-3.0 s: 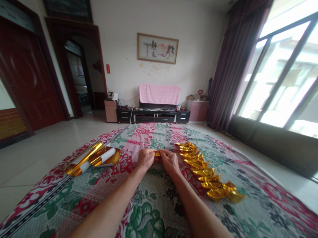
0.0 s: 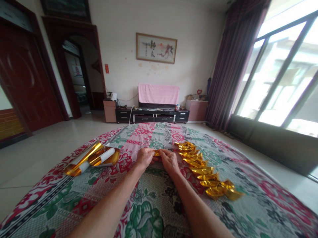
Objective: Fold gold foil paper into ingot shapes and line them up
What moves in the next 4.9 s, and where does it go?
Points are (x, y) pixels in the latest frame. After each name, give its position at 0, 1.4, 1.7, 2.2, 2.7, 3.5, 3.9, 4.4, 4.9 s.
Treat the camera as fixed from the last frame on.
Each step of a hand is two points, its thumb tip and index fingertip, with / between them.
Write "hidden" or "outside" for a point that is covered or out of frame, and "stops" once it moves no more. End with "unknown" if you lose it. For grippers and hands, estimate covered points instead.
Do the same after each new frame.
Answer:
gold foil paper ingot: (157, 153) (157, 152) (157, 153) (157, 153) (157, 153) (156, 153) (157, 152) (156, 150) (156, 146)
left hand: (154, 153)/(158, 150) (154, 150)/(156, 150) (154, 151)/(157, 149) (154, 151)/(156, 149) (154, 152)/(157, 150) (154, 151)/(156, 149) (152, 150)/(155, 148) (155, 149)/(154, 144) (157, 149)/(156, 148)

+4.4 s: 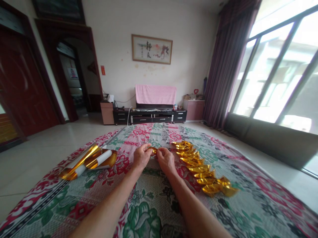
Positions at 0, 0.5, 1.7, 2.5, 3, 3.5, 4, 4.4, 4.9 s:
left hand: (152, 149)/(151, 144) (154, 149)/(153, 148) (154, 151)/(156, 151) (152, 152)/(155, 152) (152, 152)/(154, 152) (150, 150)/(152, 150) (151, 151)/(154, 150) stops

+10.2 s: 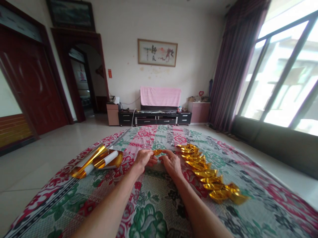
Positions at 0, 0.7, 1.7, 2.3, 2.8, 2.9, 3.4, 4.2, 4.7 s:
gold foil paper ingot: (158, 153) (159, 153) (161, 152) (168, 148) (173, 143) (175, 144) stops
left hand: (153, 152)/(157, 153) (152, 148)/(153, 149) (155, 154)/(155, 154) (161, 149)/(163, 150) (168, 147)/(169, 147) (169, 147)/(170, 148) (169, 149)/(171, 149) (161, 148)/(165, 148) (146, 158)/(150, 161)
right hand: (165, 156)/(161, 152) (163, 155)/(160, 156) (166, 154)/(163, 152) (176, 155)/(171, 151) (177, 155)/(172, 152) (177, 155)/(172, 152) (176, 155)/(170, 152) (173, 155)/(168, 153) (167, 157)/(163, 155)

